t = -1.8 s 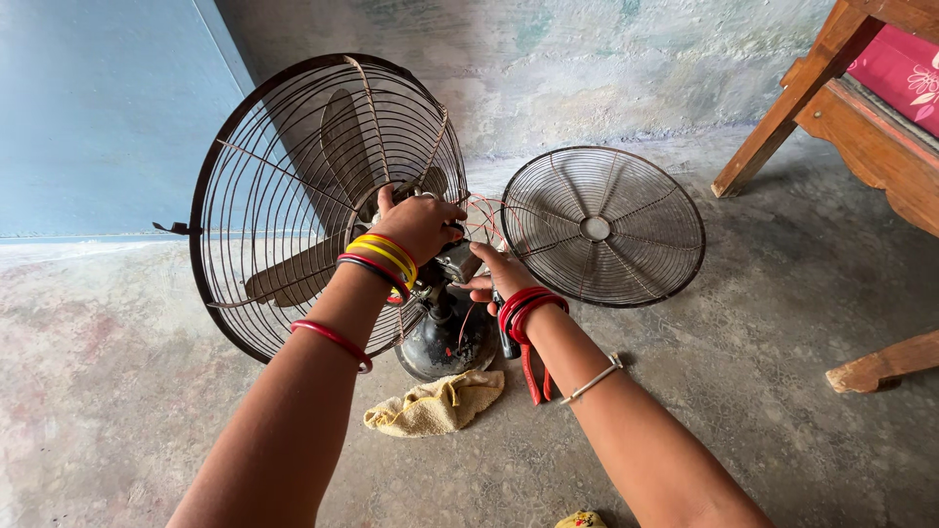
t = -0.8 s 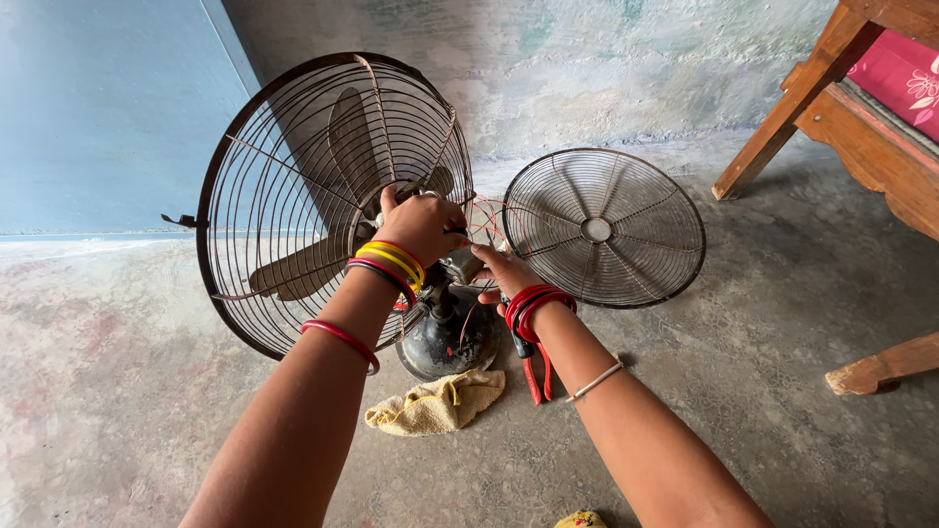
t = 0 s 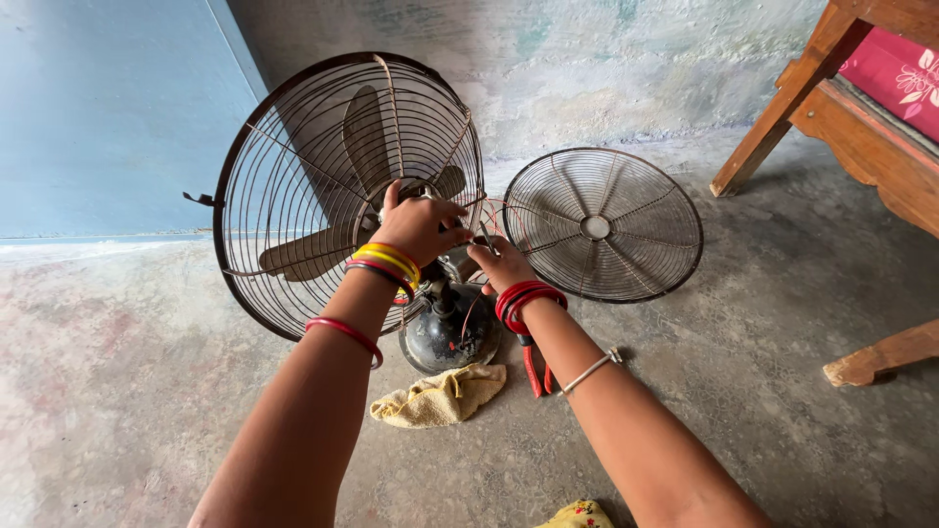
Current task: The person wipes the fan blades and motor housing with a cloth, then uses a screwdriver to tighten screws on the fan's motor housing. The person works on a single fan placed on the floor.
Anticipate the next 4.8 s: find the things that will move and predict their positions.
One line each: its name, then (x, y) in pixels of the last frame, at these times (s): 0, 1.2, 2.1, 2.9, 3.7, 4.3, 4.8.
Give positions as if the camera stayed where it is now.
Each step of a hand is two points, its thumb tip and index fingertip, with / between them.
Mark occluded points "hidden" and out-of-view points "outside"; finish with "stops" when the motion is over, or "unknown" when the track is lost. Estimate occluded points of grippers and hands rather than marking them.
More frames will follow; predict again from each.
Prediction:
black-handled screwdriver: (491, 251) (473, 312) (484, 299) (480, 297) (472, 288) stops
left hand: (466, 237)/(463, 223) (456, 295)/(466, 305) (470, 295)/(480, 295) (472, 289)/(481, 296) (440, 295)/(419, 289) (426, 314)/(437, 289) (425, 313)/(442, 284)
right hand: (471, 246)/(476, 248) (462, 317)/(466, 308) (487, 307)/(488, 288) (483, 303)/(483, 285) (478, 302)/(484, 289) stops

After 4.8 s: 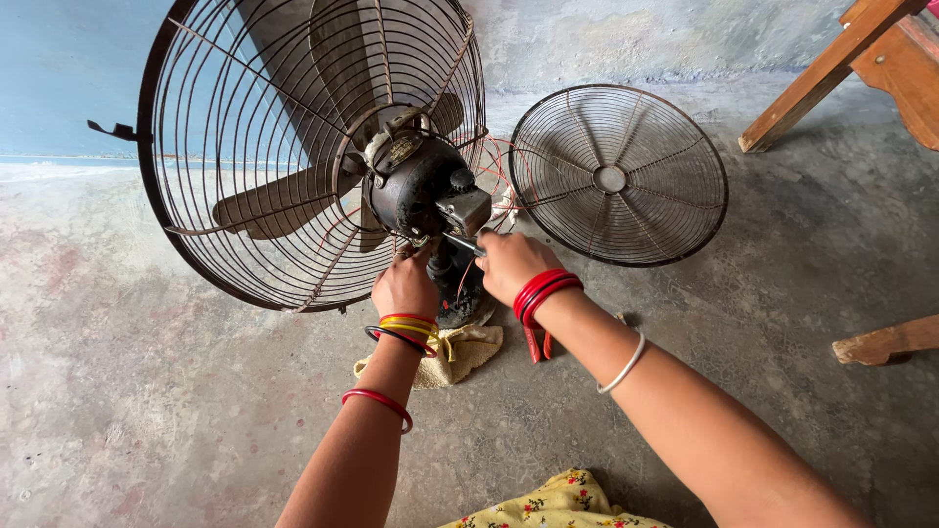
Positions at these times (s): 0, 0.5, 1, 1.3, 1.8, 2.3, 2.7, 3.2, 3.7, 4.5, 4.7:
black-handled screwdriver: (478, 249) (486, 268) (468, 252) (464, 253) (466, 254) (478, 262) (486, 264) (490, 268) (489, 265) (479, 265) (477, 259)
left hand: (417, 274)/(437, 241) (418, 273)/(437, 246) (417, 272)/(433, 245) (416, 274)/(436, 236) (451, 254)/(458, 260) (460, 244)/(471, 242) stops
right hand: (484, 261)/(486, 251) (486, 259)/(483, 261) (469, 263)/(480, 260) (465, 254)/(474, 258) (466, 250)/(475, 240) (493, 294)/(506, 260) (509, 262)/(508, 284) (508, 264)/(504, 280) (500, 264)/(501, 278) (492, 292)/(501, 279) (491, 271)/(493, 289)

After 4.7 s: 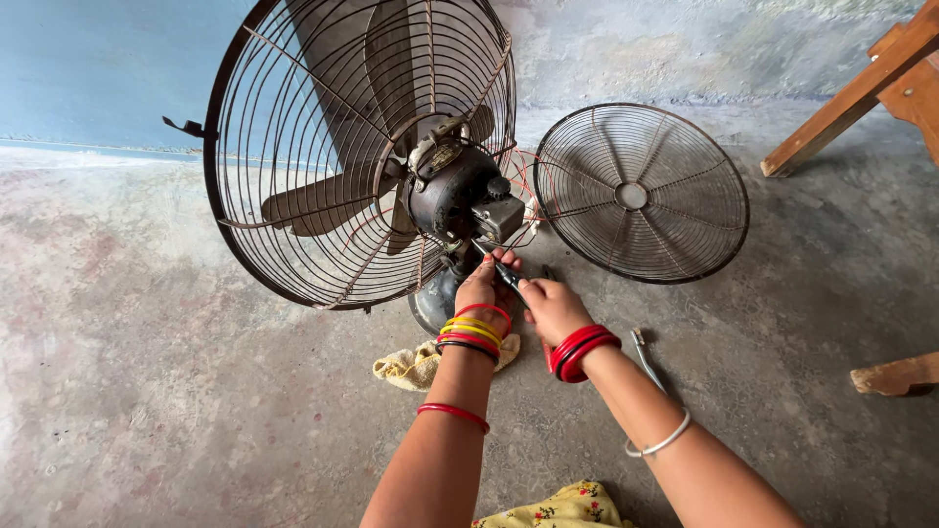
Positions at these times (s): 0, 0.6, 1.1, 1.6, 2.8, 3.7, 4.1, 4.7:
black-handled screwdriver: (505, 271) (507, 272) (502, 274) (508, 286) (499, 283) (506, 293) (492, 312) (473, 313)
left hand: (486, 257)/(500, 255) (489, 259)/(500, 259) (487, 260)/(497, 260) (495, 259)/(506, 260) (497, 263)/(507, 264) (495, 263)/(504, 263) (481, 284)/(493, 279) (412, 243)/(432, 244)
right hand: (520, 284)/(519, 302) (523, 278)/(522, 290) (514, 287)/(519, 303) (518, 275)/(519, 299) (515, 315)/(524, 297) (519, 297)/(518, 314) (499, 347)/(509, 325) (482, 354)/(488, 338)

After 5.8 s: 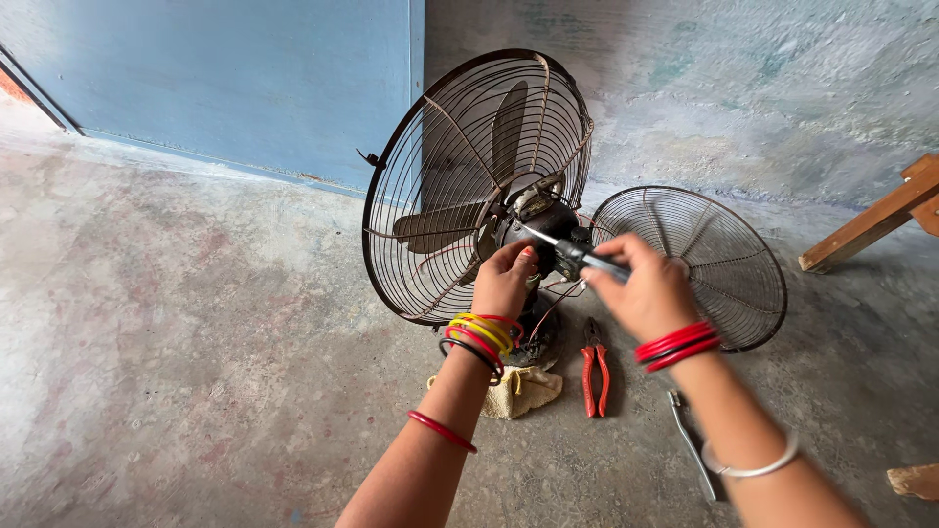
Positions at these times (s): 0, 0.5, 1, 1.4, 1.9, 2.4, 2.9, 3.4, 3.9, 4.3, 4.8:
black-handled screwdriver: (578, 254) (574, 194) (563, 189) (567, 187) (572, 191) (564, 198) (566, 199) (563, 199) (568, 200) (561, 197) (552, 191)
left hand: (530, 250)/(533, 241) (539, 253)/(515, 230) (536, 255)/(516, 228) unknown
right hand: (587, 272)/(602, 256) (583, 204)/(594, 177) (572, 196)/(580, 171) (573, 197)/(583, 173) (576, 200)/(588, 176) (573, 205)/(585, 183) (581, 204)/(593, 181) (578, 207)/(591, 184) (574, 209)/(587, 184) (584, 193)/(586, 188) (561, 191)/(568, 175)

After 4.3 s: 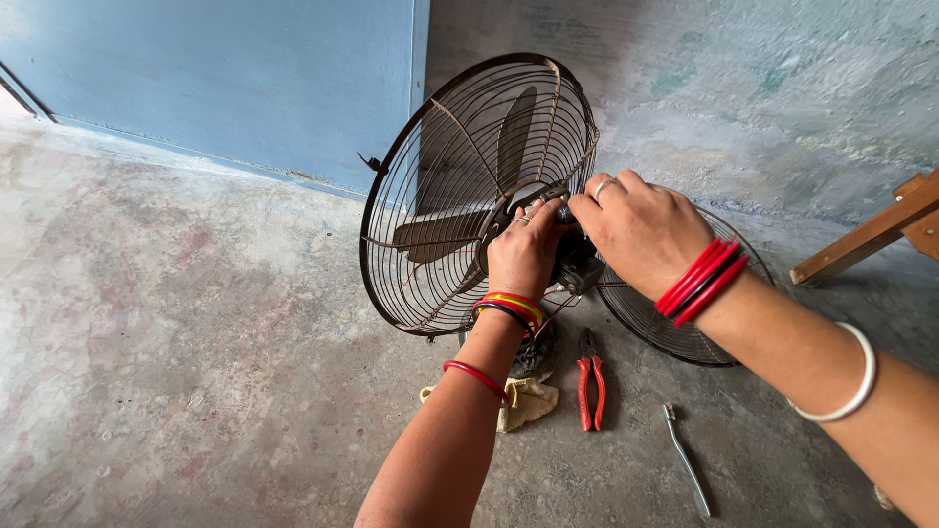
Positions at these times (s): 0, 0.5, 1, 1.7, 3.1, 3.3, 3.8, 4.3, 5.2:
black-handled screwdriver: (566, 213) (556, 206) (556, 202) (558, 197) (568, 194) (567, 193) (592, 181) (574, 188) (572, 192)
left hand: (560, 224)/(557, 199) (555, 217)/(554, 192) (554, 212)/(548, 194) (550, 212)/(544, 192) (552, 213)/(549, 197) (558, 210)/(552, 196) (508, 211)/(526, 184) (512, 214)/(531, 188) (511, 211)/(533, 190)
right hand: (593, 211)/(596, 205) (569, 209)/(577, 191) (559, 217)/(565, 190) (558, 209)/(571, 177) (563, 209)/(582, 174) (565, 201)/(585, 174) (590, 181)/(612, 158) (571, 197)/(586, 171) (568, 204)/(583, 177)

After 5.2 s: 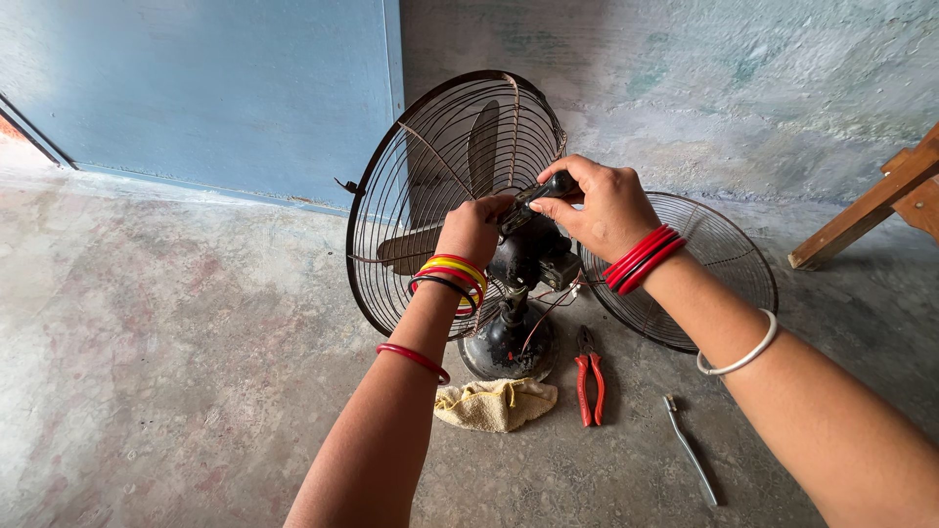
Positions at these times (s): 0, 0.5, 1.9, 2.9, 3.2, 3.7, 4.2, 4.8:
black-handled screwdriver: (537, 194) (536, 193) (568, 232) (541, 233) (543, 243) (546, 242) (534, 237) (548, 243)
left hand: (492, 217)/(512, 196) (489, 222)/(515, 197) (530, 250)/(480, 210) (527, 255)/(480, 216) (531, 258)/(483, 218) stops
right hand: (533, 204)/(546, 179) (533, 205)/(544, 179) (589, 242)/(584, 222) (553, 241)/(551, 221) (565, 258)/(553, 239) (571, 259)/(544, 241) (555, 252)/(532, 235) (567, 257)/(558, 240)

